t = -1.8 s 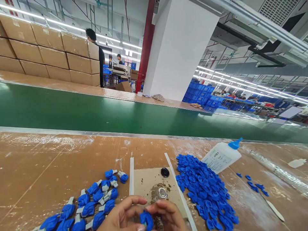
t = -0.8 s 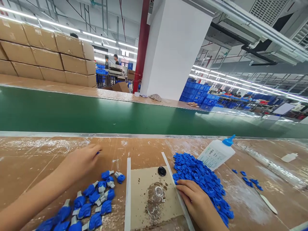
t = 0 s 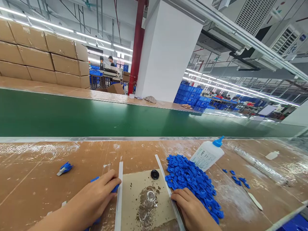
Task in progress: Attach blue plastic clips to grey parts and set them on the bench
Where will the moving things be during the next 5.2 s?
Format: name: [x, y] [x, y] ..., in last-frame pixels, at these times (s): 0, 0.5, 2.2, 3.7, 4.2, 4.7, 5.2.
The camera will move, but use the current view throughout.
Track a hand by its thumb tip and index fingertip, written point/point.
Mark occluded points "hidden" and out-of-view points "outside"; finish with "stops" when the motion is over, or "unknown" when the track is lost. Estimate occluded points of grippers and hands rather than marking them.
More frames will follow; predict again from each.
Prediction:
blue and grey plastic part: [117, 198] [123, 219] [120, 228] [60, 177] stops
blue and grey plastic part: [95, 180] [95, 180] [95, 180] [99, 176] [99, 171] [99, 171] [103, 168]
blue plastic clip: hidden hidden hidden [167, 210] [149, 220] [130, 230] outside
right hand: [184, 202]/[170, 202] [177, 202]/[170, 201] outside/[136, 213] [177, 213]/[172, 192] unknown

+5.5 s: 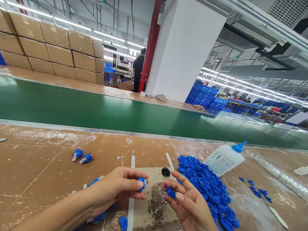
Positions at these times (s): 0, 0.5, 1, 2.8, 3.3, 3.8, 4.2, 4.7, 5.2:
blue and grey plastic part: [141, 184] [149, 198] [149, 202] [88, 148] stops
blue and grey plastic part: [116, 179] [116, 179] [116, 179] hidden hidden hidden [118, 178] [148, 216] [148, 229]
blue plastic clip: [171, 192] [160, 197] [161, 197] hidden hidden hidden hidden hidden hidden
blue plastic clip: hidden hidden hidden [181, 186] [178, 196] [180, 196] [164, 194] [171, 201] [155, 223]
left hand: [147, 184]/[149, 179] [151, 185]/[158, 204] [155, 197]/[161, 207] unknown
right hand: [176, 193]/[173, 173] [168, 205]/[173, 179] [166, 203]/[172, 180] [183, 187]/[176, 183] [180, 203]/[177, 202] [182, 202]/[176, 194] [170, 199]/[163, 186] [178, 206]/[171, 186] outside/[161, 201]

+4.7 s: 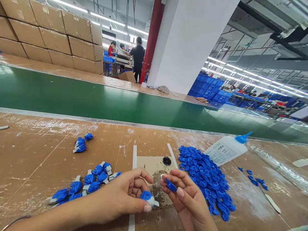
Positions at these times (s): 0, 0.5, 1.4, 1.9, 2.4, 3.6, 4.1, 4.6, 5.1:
blue and grey plastic part: [149, 199] [150, 210] [121, 144] [103, 144] [80, 142] stops
blue and grey plastic part: [116, 176] [116, 176] [116, 176] [116, 176] hidden [152, 202] [132, 159] [111, 152] [95, 147]
blue and grey plastic part: [115, 191] [115, 191] [115, 191] [115, 191] [115, 191] [115, 191] [115, 191] [115, 191] [118, 176]
blue plastic clip: [125, 205] [125, 205] [125, 205] hidden hidden [159, 197] [132, 157] hidden hidden
blue plastic clip: [171, 186] [156, 205] hidden hidden hidden hidden hidden hidden hidden
left hand: [152, 213]/[153, 188] [151, 213]/[150, 185] [125, 144]/[125, 140] [98, 149]/[101, 151] [117, 190]/[121, 190] [154, 204]/[160, 202] [138, 164]/[137, 163] unknown
right hand: [178, 191]/[171, 173] [163, 220]/[162, 186] [143, 211]/[137, 204] [131, 212]/[124, 218] unknown

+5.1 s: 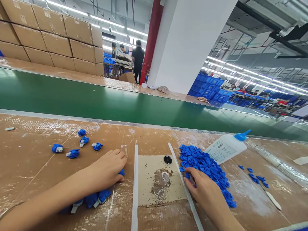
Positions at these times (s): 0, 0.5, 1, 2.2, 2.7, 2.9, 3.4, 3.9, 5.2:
blue and grey plastic part: [121, 173] [123, 170] [125, 167] [148, 192] hidden hidden hidden [76, 147] [76, 147]
blue and grey plastic part: [110, 166] [110, 166] [110, 166] [110, 166] [110, 166] [110, 166] [110, 166] [112, 164] [146, 193]
blue plastic clip: [187, 175] [166, 178] [176, 177] [149, 194] hidden hidden hidden hidden hidden
blue plastic clip: hidden hidden hidden hidden hidden hidden [186, 194] [177, 180] [155, 192]
right hand: [187, 178]/[183, 173] [169, 182]/[163, 174] [182, 177]/[180, 169] [151, 209]/[154, 198] [186, 168]/[178, 167] [186, 166]/[178, 166] [190, 203]/[184, 192] [179, 185]/[178, 172] [158, 200]/[164, 180]

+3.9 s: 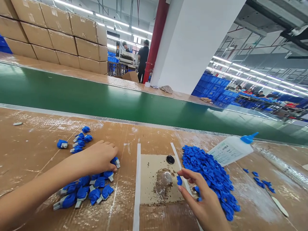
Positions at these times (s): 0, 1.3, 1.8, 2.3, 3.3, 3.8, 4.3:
blue and grey plastic part: [115, 162] [149, 191] [146, 188] [120, 167] [91, 143] stops
blue and grey plastic part: [105, 164] [105, 164] [105, 164] [105, 164] [117, 156] [119, 158] [129, 156]
blue plastic clip: [179, 180] [158, 191] [147, 187] hidden hidden hidden hidden
blue plastic clip: hidden hidden hidden hidden [184, 169] [177, 173] [170, 178]
left hand: [115, 166]/[113, 160] [150, 204]/[156, 190] [153, 198]/[151, 189] unknown
right hand: [181, 185]/[181, 172] [161, 199]/[167, 179] [152, 201]/[153, 187] [190, 167]/[185, 164] [185, 170]/[177, 166] [183, 173]/[176, 172] [172, 181]/[170, 165]

